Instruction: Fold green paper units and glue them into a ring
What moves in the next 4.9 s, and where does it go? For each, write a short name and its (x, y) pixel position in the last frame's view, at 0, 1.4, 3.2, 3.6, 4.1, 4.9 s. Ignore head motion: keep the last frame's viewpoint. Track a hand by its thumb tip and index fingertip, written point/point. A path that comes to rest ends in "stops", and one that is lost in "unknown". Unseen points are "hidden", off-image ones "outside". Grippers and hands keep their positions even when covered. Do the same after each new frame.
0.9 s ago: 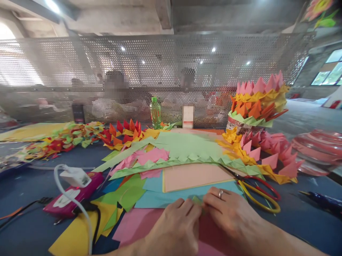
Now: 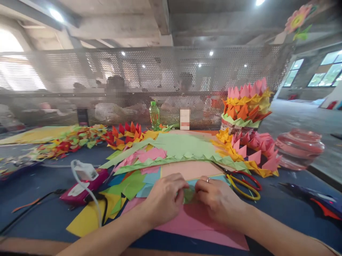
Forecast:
folded green paper unit: (189, 194) (204, 204) (207, 191) stops
chain of green paper units: (181, 158) (171, 160) (165, 170) (164, 173) (175, 171) (176, 170)
dark blue hot glue gun: (318, 201) (318, 201) (318, 201) hidden hidden outside
left hand: (183, 190)/(190, 193) (238, 161)/(235, 155) (261, 191)/(258, 189) (272, 195)/(262, 192) (260, 203)/(256, 195) (262, 204)/(252, 197)
right hand: (205, 196)/(199, 203) (212, 203)/(207, 201) outside unknown

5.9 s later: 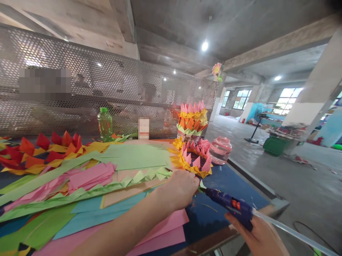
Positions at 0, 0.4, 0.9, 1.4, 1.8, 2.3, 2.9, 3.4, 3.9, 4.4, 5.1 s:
folded green paper unit: (154, 200) (154, 200) (154, 200) (154, 200) (154, 200) (154, 200) (152, 205) (208, 180) (202, 183) stops
chain of green paper units: (118, 185) (118, 185) (117, 184) (116, 183) (110, 184) (105, 186) (105, 186) (110, 186) stops
dark blue hot glue gun: (233, 205) (235, 205) (240, 206) (246, 178) (234, 181) (225, 185) stops
left hand: (192, 189)/(193, 191) (191, 187)/(192, 188) (189, 185)/(191, 186) (190, 183)/(188, 182) (186, 177)/(184, 176) (185, 175)/(183, 175) (186, 176)/(184, 175) (189, 184)/(186, 184) (193, 191)/(188, 190) stops
right hand: (228, 214)/(227, 208) (230, 214)/(228, 207) (235, 214)/(234, 210) (246, 187)/(245, 194) (238, 184)/(239, 188) (184, 201)/(180, 197) (161, 210)/(159, 208) (216, 181)/(216, 180) (209, 183)/(207, 183) (208, 185)/(207, 185) (206, 185)/(205, 184)

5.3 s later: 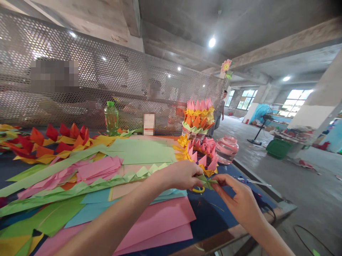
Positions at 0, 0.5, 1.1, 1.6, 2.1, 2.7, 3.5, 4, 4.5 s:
folded green paper unit: (209, 183) (209, 185) (214, 187) (213, 188) (209, 186) (210, 188) hidden hidden (213, 198)
chain of green paper units: (118, 180) (116, 180) (118, 174) (118, 174) (123, 172) (127, 170) (135, 182) (160, 178) (161, 175)
left hand: (201, 187)/(197, 187) (200, 188)/(195, 186) (200, 187)/(196, 187) (204, 188)/(205, 185) (198, 185)/(199, 184) (200, 186)/(200, 183) (215, 192)/(208, 179) (74, 197)/(78, 185) (81, 191)/(73, 194)
right hand: (214, 185)/(212, 183) (213, 186)/(212, 186) (207, 187)/(207, 188) (206, 188)/(205, 188) (205, 188)/(204, 189) (203, 189)/(203, 181) unknown

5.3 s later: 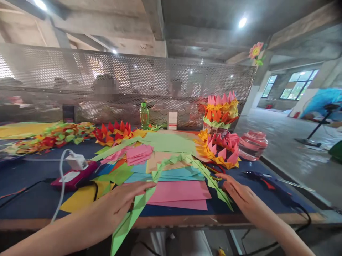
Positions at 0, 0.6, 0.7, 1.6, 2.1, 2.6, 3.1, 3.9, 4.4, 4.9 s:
chain of green paper units: (181, 157) (180, 158) (182, 159) (180, 161) (183, 156) (188, 155) (191, 156) (191, 158) stops
left hand: (133, 201)/(151, 185) (142, 216)/(158, 220) (144, 215)/(162, 220) (175, 189)/(174, 193) (190, 199)/(191, 187) (191, 205)/(200, 195) (187, 197)/(196, 186) (192, 184)/(191, 191) (194, 183)/(187, 188) (197, 190)/(197, 189)
right hand: (226, 183)/(218, 175) (238, 201)/(213, 189) (238, 200)/(216, 196) (206, 187)/(199, 188) (210, 188)/(200, 189) (215, 186)/(203, 184) (235, 190)/(225, 176) unknown

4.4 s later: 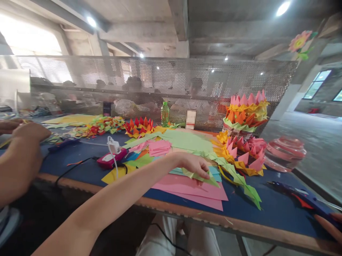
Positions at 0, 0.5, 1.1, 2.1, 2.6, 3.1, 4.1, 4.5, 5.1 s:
chain of green paper units: (211, 158) (209, 157) (203, 156) (200, 154) (202, 161) (197, 158) (185, 172) (164, 183) (165, 182)
left hand: (210, 180)/(203, 184) (212, 187)/(213, 187) (188, 158)/(192, 158) (186, 168)/(178, 154) (173, 165)/(182, 157) (167, 152)/(179, 153) (163, 145)/(169, 152) (165, 151)/(169, 158) (192, 164)/(201, 167)

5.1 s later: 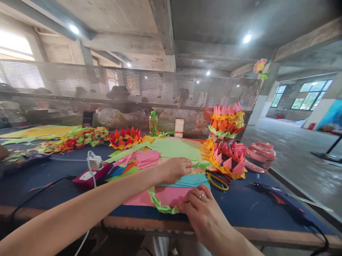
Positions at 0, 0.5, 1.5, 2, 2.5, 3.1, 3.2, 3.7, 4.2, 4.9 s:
chain of green paper units: (154, 197) (162, 166) (173, 164) (176, 165) (176, 165) (177, 165) (177, 165) (182, 164) (188, 162) (189, 162)
left hand: (182, 174)/(191, 176) (184, 222)/(184, 199) (184, 200)/(184, 205) unknown
right hand: (185, 211)/(179, 211) (187, 205)/(183, 199) (207, 174)/(207, 172) (214, 199)/(202, 187) (220, 203)/(203, 201) (200, 197)/(200, 198) (198, 194)/(196, 192) (207, 193)/(196, 185) (206, 190)/(199, 178) (279, 199)/(291, 208)

